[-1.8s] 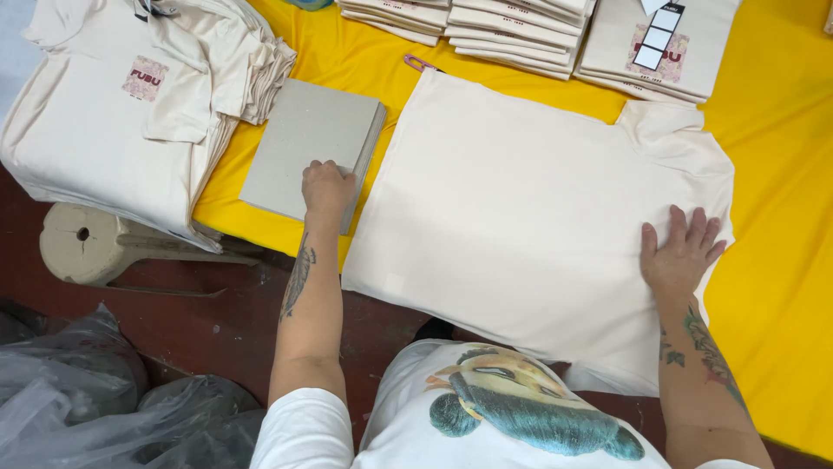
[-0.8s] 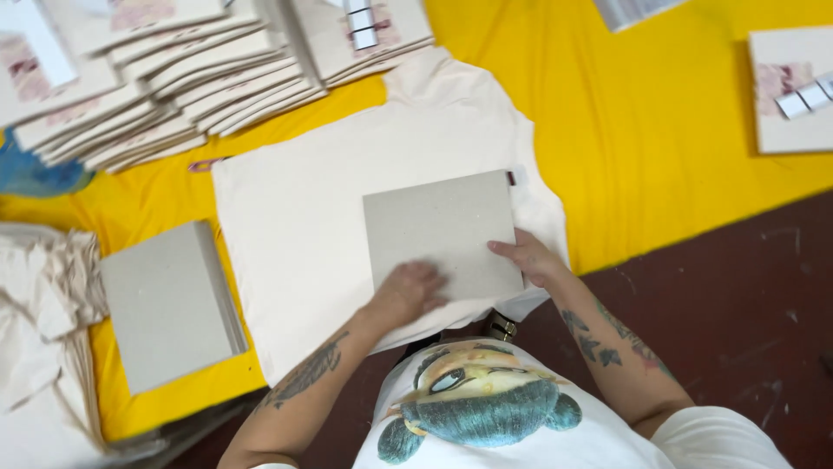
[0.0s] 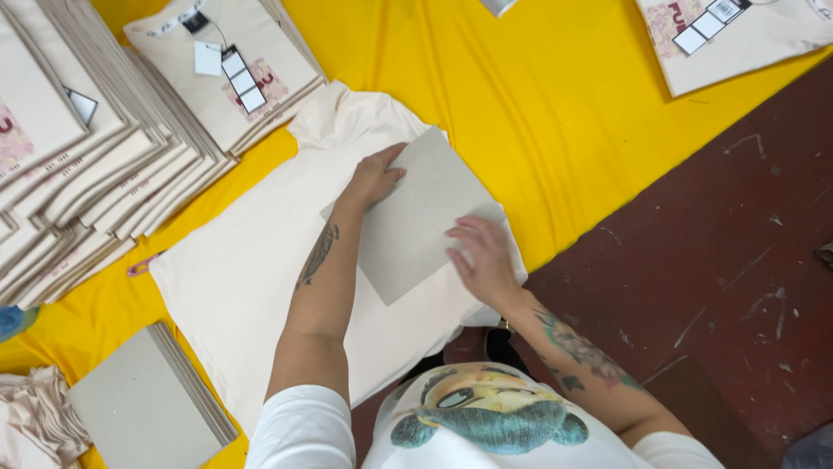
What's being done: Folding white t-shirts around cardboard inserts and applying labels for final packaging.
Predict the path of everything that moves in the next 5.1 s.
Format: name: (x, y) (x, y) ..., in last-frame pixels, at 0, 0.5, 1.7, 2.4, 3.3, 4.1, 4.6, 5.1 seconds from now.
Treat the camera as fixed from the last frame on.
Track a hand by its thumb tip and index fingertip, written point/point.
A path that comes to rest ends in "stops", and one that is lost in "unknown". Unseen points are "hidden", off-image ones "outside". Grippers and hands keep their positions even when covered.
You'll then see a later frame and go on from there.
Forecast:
grey cardboard insert: (416, 215) (409, 217) (416, 221) (408, 232) (403, 246) (410, 247) (409, 247) hidden
cream FUBU t-shirt: (325, 254) (325, 254) (347, 282) (355, 290) (358, 299) (347, 300) (356, 297) (340, 269)
left hand: (401, 170)/(402, 146) (401, 172)/(405, 146) (380, 163)/(360, 151) (270, 217)/(275, 205) (211, 332)/(178, 331) (416, 377)/(422, 361) (478, 323)/(467, 312) (389, 216)/(417, 207)
right hand: (450, 249)/(448, 233) (394, 222)/(397, 189) (399, 217)/(401, 186) (401, 210)/(398, 197) (407, 213)/(401, 191) (407, 209)/(415, 178) (436, 181)/(427, 172) (437, 217)/(440, 196)

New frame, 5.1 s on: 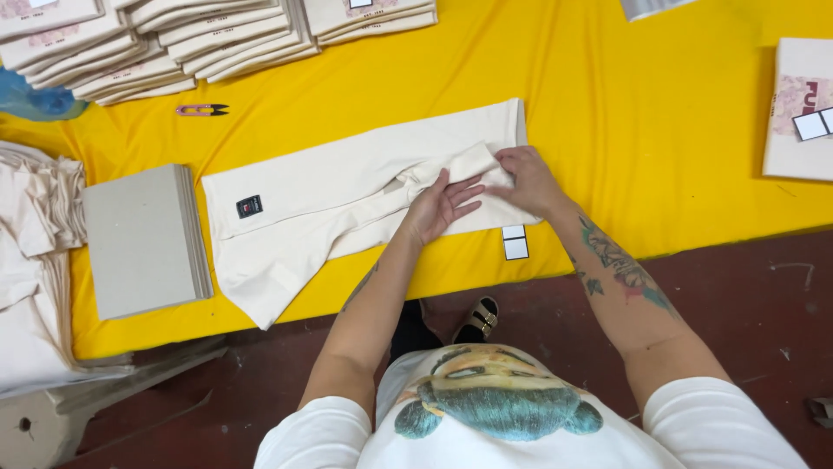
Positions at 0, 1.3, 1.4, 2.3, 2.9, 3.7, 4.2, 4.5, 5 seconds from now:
cream FUBU t-shirt: (377, 195) (357, 200) (360, 201) (368, 204) (366, 206) (363, 214) (371, 208) (371, 203) (392, 185)
left hand: (446, 167)/(474, 172) (209, 244)/(201, 222) (230, 237)/(219, 216) (460, 172)/(461, 173) (478, 155)/(479, 157) (491, 170)/(490, 166) (355, 173)/(348, 157) (244, 223)/(205, 215) (273, 156)/(278, 133)
right hand: (487, 191)/(499, 173) (495, 160)/(502, 161) (495, 161)/(507, 163) (498, 164)/(505, 159) (503, 166)/(507, 163) (456, 211)/(459, 209) (415, 212)/(448, 190) (415, 207)/(445, 192) (413, 269)/(409, 233)

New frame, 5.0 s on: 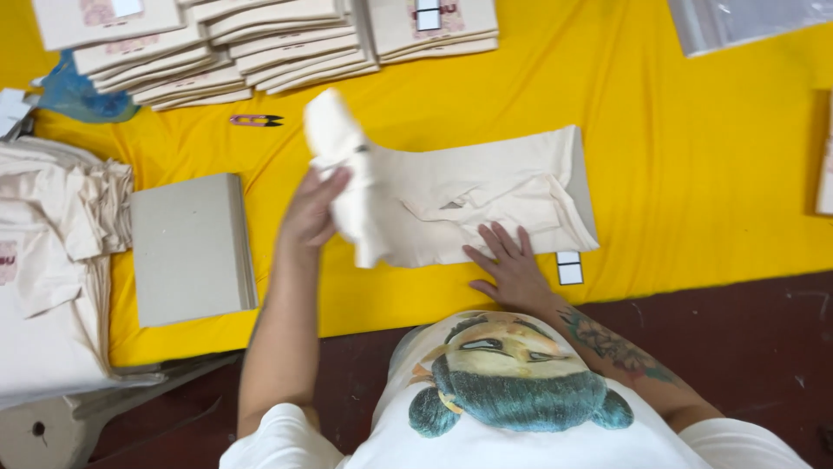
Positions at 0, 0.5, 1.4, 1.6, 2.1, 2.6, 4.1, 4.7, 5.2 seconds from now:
cream FUBU t-shirt: (456, 202) (521, 195) (536, 196) (531, 197) (542, 201) (549, 202) (450, 219) (452, 217) (457, 215)
left hand: (349, 170)/(352, 148) (629, 171)/(593, 153) (509, 231)/(498, 211) (525, 231)/(523, 202) (489, 211)/(482, 181) (470, 204)/(459, 194) (365, 250)/(351, 240) (489, 190)/(493, 178) (507, 181)/(486, 177)
right hand: (466, 283)/(463, 248) (469, 290)/(468, 264) (622, 195)/(654, 177) (613, 166)/(626, 162) (528, 203)/(544, 174) (569, 208)/(590, 190) (514, 256)/(516, 245) (531, 192)/(541, 188) (521, 184)/(530, 163)

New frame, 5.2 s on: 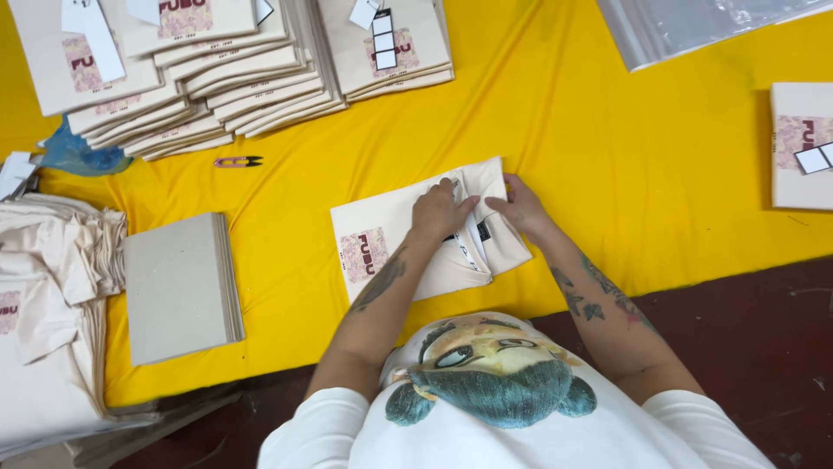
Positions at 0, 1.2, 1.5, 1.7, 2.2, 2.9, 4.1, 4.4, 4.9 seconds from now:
cream FUBU t-shirt: (427, 232) (404, 233) (402, 234) (400, 235) (401, 238) (405, 239) (409, 243) (403, 244) (413, 240)
left hand: (470, 195)/(452, 193) (456, 248)/(468, 239) (469, 263)/(482, 259) (465, 259)/(480, 256) (469, 267)/(474, 266) (474, 266)/(475, 266) (455, 170)/(453, 170) (462, 173)/(462, 168) (459, 222)/(463, 208)
right hand: (485, 197)/(494, 177) (490, 219)/(481, 203) (488, 266)/(481, 242) (486, 266)/(474, 248) (470, 261)/(466, 259) (468, 230)/(458, 243) (448, 229)/(438, 206) (450, 238)/(439, 218) (475, 278)/(486, 253)

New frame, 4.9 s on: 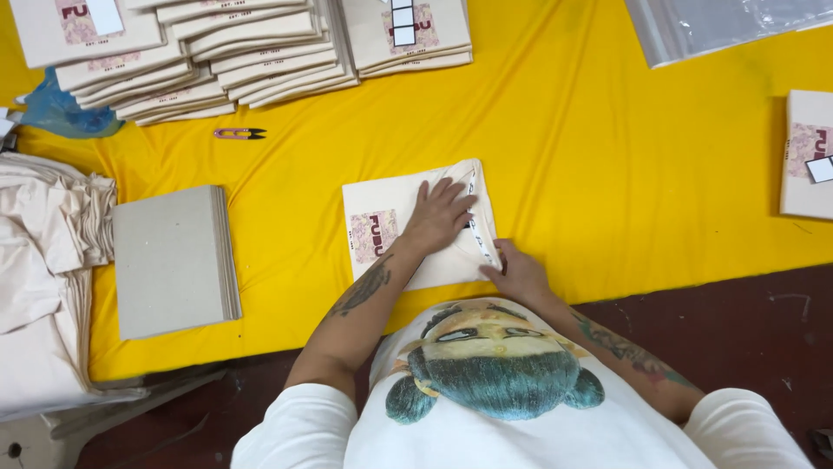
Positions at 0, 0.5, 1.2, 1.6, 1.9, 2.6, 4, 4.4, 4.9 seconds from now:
cream FUBU t-shirt: (419, 228) (427, 231) (476, 209) (478, 217) (470, 165) outside stops
cream FUBU t-shirt: (42, 280) (42, 280) (42, 280) (42, 280) (42, 280) (42, 280) outside outside outside
left hand: (470, 213)/(474, 199) (416, 190)/(405, 176) (405, 157)/(400, 155) (423, 214)/(407, 205) (417, 156)/(408, 144) (304, 298)/(292, 280) (75, 274)/(56, 261) (61, 224)/(36, 199) outside
right hand: (481, 271)/(493, 246) (495, 242)/(500, 239) (435, 283)/(428, 246) (532, 213)/(537, 205) (521, 166)/(525, 147) (418, 237)/(410, 221) (270, 247)/(278, 239) (275, 253)/(282, 251) (272, 254)/(279, 255)

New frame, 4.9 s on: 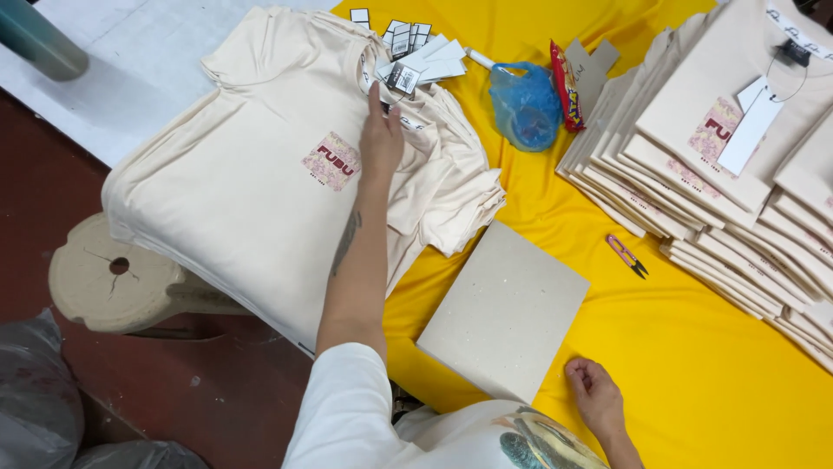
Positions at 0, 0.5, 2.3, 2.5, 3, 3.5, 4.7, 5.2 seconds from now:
cream FUBU t-shirt: (273, 176) (273, 168) outside outside outside outside (702, 446) (684, 442)
left hand: (394, 106)/(373, 82) (372, 128)/(374, 121) outside outside outside (655, 314)/(670, 304) (526, 431)/(520, 407) (560, 409)/(563, 396)
right hand: (571, 372)/(568, 374) (570, 364)/(571, 370) outside outside outside unknown

